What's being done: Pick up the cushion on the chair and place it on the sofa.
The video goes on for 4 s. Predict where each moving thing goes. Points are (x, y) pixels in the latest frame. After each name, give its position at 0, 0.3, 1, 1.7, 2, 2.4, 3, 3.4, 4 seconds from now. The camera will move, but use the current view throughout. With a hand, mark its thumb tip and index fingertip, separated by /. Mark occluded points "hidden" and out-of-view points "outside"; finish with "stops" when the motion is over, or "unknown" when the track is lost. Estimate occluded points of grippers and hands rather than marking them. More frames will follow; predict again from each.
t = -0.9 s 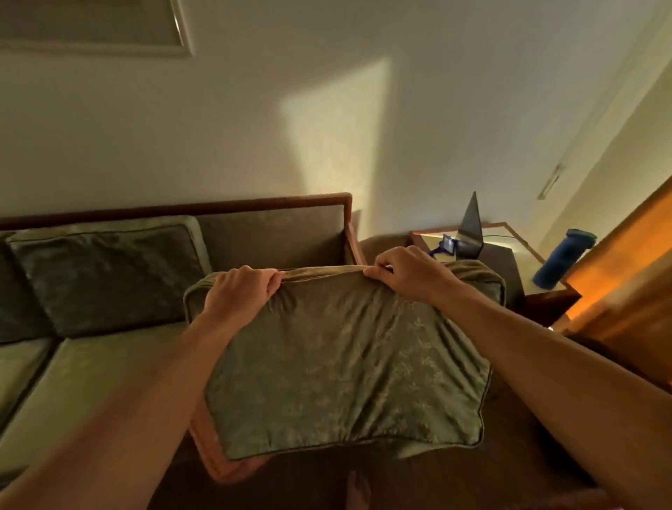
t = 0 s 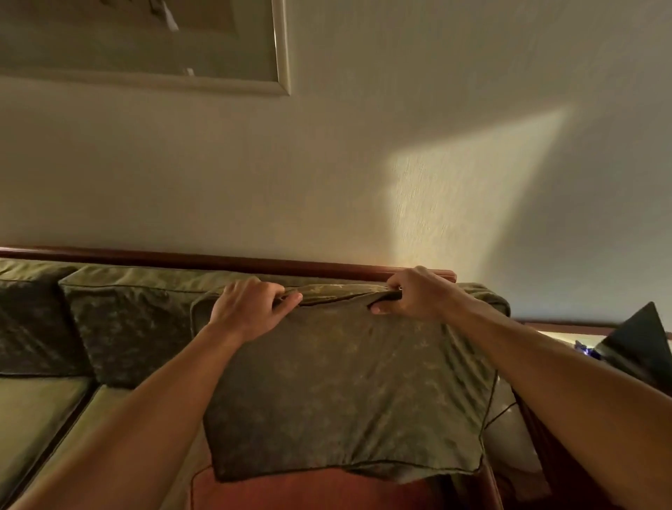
green patterned cushion: (349, 379) (344, 330) (352, 342) (351, 332) (349, 331) (355, 326) stops
rust-red cushion: (310, 492) (310, 492) (310, 492) (310, 492) (310, 492) (310, 492) (286, 436) (290, 448) outside
left hand: (300, 291)/(279, 307) (293, 251)/(281, 271) (304, 300)/(298, 315) (311, 301)/(304, 290) (307, 313)/(301, 293) (269, 398)/(262, 396) (258, 431)/(255, 437) (259, 440)/(256, 446) outside
right hand: (371, 309)/(388, 307) (359, 265)/(375, 270) (366, 316)/(377, 318) (363, 307)/(371, 289) (358, 324)/(365, 299) (312, 386)/(312, 375) (312, 401)/(313, 406) (321, 407)/(323, 414) (367, 484)/(372, 494)

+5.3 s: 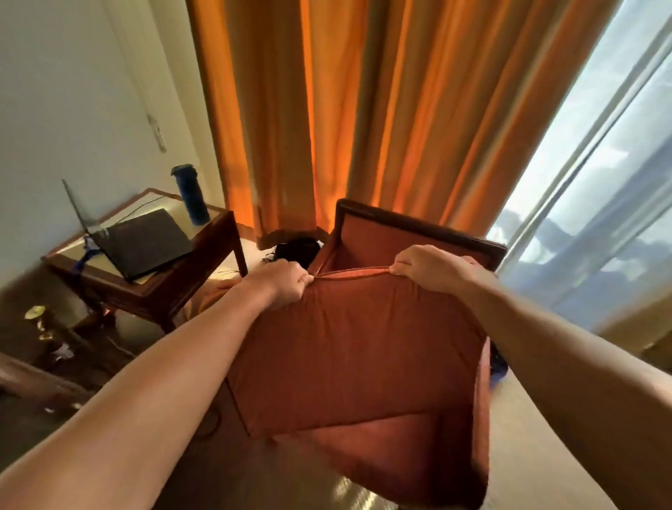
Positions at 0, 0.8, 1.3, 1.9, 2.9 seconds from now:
rust-red cushion: (357, 352) (415, 227) (412, 232) (411, 245) (415, 254)
left hand: (312, 276)/(301, 294) (399, 179)/(392, 182) (399, 206)/(393, 206) (398, 223)/(398, 223) (391, 236)/(389, 225)
right hand: (391, 267)/(399, 281) (457, 186)/(463, 194) (451, 213)/(453, 223) (441, 237)/(445, 239) (444, 250)/(455, 239)

